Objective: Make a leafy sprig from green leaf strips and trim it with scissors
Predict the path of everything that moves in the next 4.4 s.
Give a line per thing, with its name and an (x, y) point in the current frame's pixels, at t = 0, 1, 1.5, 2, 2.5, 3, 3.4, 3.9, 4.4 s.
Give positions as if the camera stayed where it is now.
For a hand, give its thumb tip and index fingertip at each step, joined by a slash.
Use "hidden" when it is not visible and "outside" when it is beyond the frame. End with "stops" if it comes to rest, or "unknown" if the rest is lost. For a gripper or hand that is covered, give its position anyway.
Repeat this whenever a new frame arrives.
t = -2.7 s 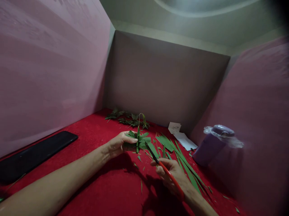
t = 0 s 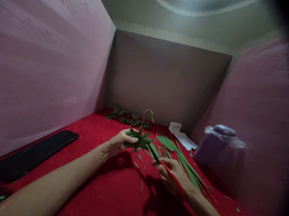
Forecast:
right hand: (157, 164)/(153, 167) (156, 167)/(151, 170) (156, 167)/(151, 169) (155, 168)/(152, 171) (154, 167)/(152, 170) (154, 168)/(153, 171) stops

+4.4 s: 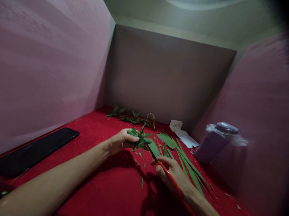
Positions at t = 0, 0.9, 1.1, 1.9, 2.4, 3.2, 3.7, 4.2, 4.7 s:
red and yellow handled scissors: (163, 168) (164, 171) (165, 169) (164, 165) (162, 165) (163, 161) stops
left hand: (140, 140)/(143, 137) (139, 139)/(142, 136) (139, 139)/(142, 136) (138, 136)/(139, 133) (138, 135)/(143, 131) (142, 137)/(144, 133) stops
right hand: (153, 166)/(154, 170) (152, 167)/(158, 173) (153, 162)/(161, 170) (156, 162)/(157, 162) (155, 163)/(155, 162) (156, 161)/(154, 158) (157, 162)/(153, 158) (159, 161)/(151, 159) (159, 159)/(151, 160)

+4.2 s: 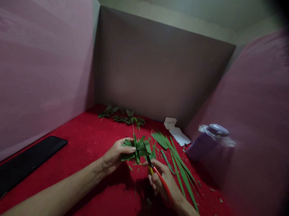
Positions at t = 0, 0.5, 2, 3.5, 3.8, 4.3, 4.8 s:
woven green leaf sprig: (136, 149) (136, 148) (138, 151) (139, 154) (140, 156) stops
red and yellow handled scissors: (155, 172) (154, 171) (152, 170) (150, 171) (150, 172) stops
left hand: (136, 149)/(137, 143) (137, 148)/(135, 143) (140, 150)/(137, 146) (141, 153)/(136, 149) (141, 155)/(137, 151) stops
right hand: (151, 173)/(144, 166) (151, 172)/(144, 167) (160, 165)/(146, 172) (148, 173)/(143, 167) stops

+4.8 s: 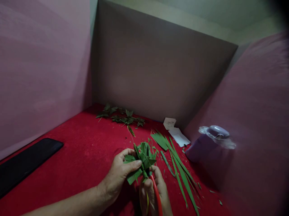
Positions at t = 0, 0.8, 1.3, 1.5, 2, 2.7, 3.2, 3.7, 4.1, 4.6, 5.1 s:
right hand: (148, 179)/(144, 171) (148, 177)/(147, 169) (152, 177)/(144, 171) (154, 180)/(142, 175) (157, 180)/(144, 175) (154, 180)/(143, 172) (153, 181)/(142, 175) (151, 179)/(141, 174) (151, 179)/(145, 173) (151, 178)/(143, 171) (153, 181)/(144, 173)

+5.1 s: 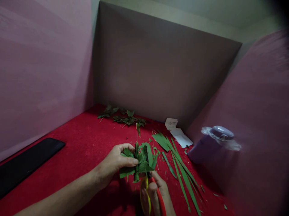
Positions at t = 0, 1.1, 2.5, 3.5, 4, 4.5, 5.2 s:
woven green leaf sprig: (138, 162) (138, 163) (139, 164) (137, 158) (136, 152) stops
red and yellow handled scissors: (150, 180) (150, 181) (151, 180) (162, 170) (154, 172) (152, 175) (151, 176)
left hand: (140, 162)/(136, 156) (139, 161)/(135, 154) (141, 164)/(136, 157) (138, 156)/(135, 152) (136, 151)/(133, 145) (137, 152)/(135, 146) (138, 153)/(135, 148)
right hand: (153, 183)/(144, 174) (152, 183)/(142, 175) (148, 182)/(142, 179) (156, 163)/(155, 165) (155, 175)/(147, 170) (151, 182)/(143, 174) (149, 182)/(143, 174)

